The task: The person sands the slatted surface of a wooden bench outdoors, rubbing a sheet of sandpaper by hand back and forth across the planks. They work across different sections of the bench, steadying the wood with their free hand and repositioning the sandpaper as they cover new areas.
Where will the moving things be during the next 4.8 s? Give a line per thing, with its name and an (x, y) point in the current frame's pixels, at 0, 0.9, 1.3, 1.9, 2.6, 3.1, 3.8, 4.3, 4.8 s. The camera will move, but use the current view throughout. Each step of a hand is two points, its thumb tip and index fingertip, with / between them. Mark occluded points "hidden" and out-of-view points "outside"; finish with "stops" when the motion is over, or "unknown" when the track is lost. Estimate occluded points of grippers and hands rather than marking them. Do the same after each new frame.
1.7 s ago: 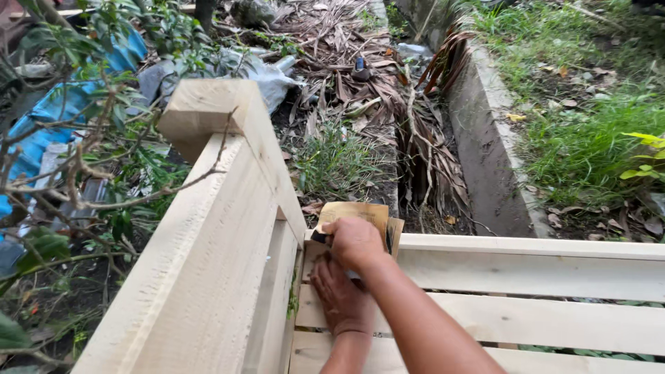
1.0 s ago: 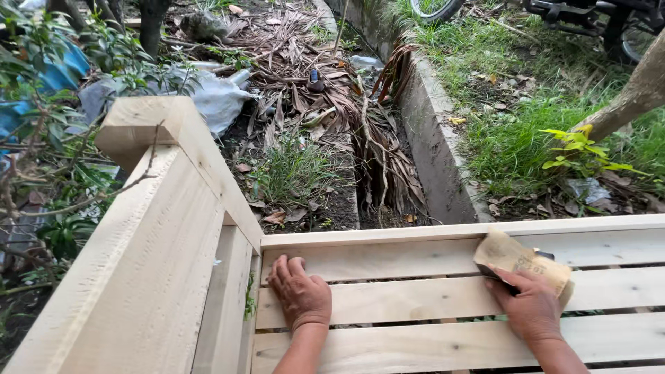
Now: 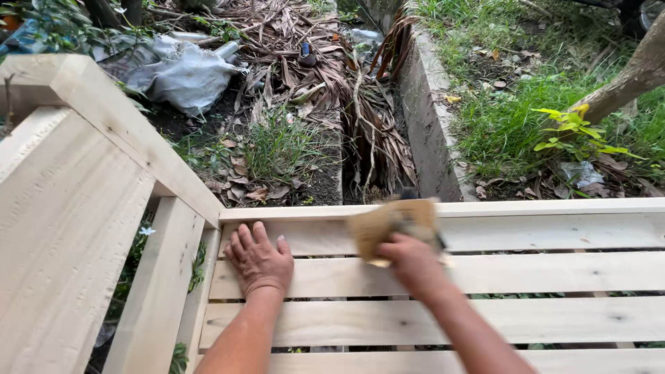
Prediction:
folded tan sandpaper sheets: (395, 230) (475, 227) (401, 225) (427, 224) (433, 227) (423, 226) (438, 256) (443, 274) (509, 275)
left hand: (282, 239)/(257, 225) (281, 238)/(257, 224) (358, 249)/(334, 225) stops
right hand: (402, 255)/(386, 255) (471, 254)/(453, 250) (402, 254)/(392, 254) (427, 254)/(419, 254) (424, 257)/(420, 255) (423, 252)/(413, 254) (438, 283)/(424, 273) (424, 292)/(417, 278) (478, 292)/(475, 275)

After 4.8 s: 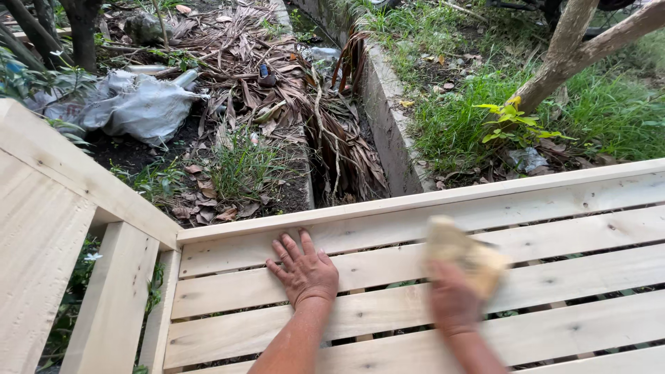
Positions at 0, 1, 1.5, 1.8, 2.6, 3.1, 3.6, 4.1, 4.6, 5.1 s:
folded tan sandpaper sheets: (464, 259) (547, 284) (556, 342) outside outside outside outside outside outside outside
left hand: (321, 253)/(299, 230) (316, 253)/(296, 233) (496, 351)/(535, 320) outside outside outside outside outside outside outside
right hand: (439, 279)/(435, 263) (498, 283)/(495, 273) outside/(530, 358) outside outside outside outside outside outside outside

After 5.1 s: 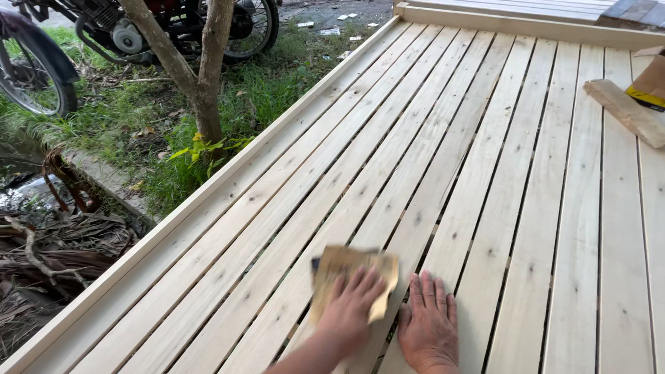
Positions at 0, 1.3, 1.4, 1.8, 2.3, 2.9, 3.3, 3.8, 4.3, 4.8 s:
folded tan sandpaper sheets: (353, 282) (303, 303) (293, 314) (306, 245) (303, 244) (315, 241) (265, 314) (265, 274) (259, 230) (239, 271)
left hand: (365, 312)/(382, 280) (319, 334)/(337, 295) (310, 350)/(329, 309) (324, 270)/(332, 239) (325, 268)/(334, 238) (330, 265)/(342, 238) (284, 343)/(300, 300) (285, 300)/(295, 263) (280, 244)/(284, 219) (255, 293)/(266, 261)
right hand: (405, 305)/(416, 273) (399, 302)/(419, 275) (397, 302)/(418, 274) (357, 304)/(378, 271) (353, 293)/(381, 268) (364, 292)/(383, 268) stops

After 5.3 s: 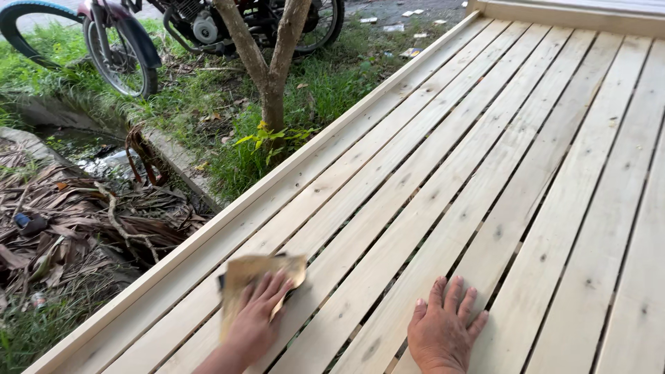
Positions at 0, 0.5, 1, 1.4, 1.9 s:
folded tan sandpaper sheets: (260, 286) (284, 271) (331, 218) (289, 295) (355, 235)
left hand: (285, 306)/(294, 277) (303, 298)/(317, 268) (347, 237)/(357, 216) (304, 325)/(322, 288) (368, 262)/(382, 239)

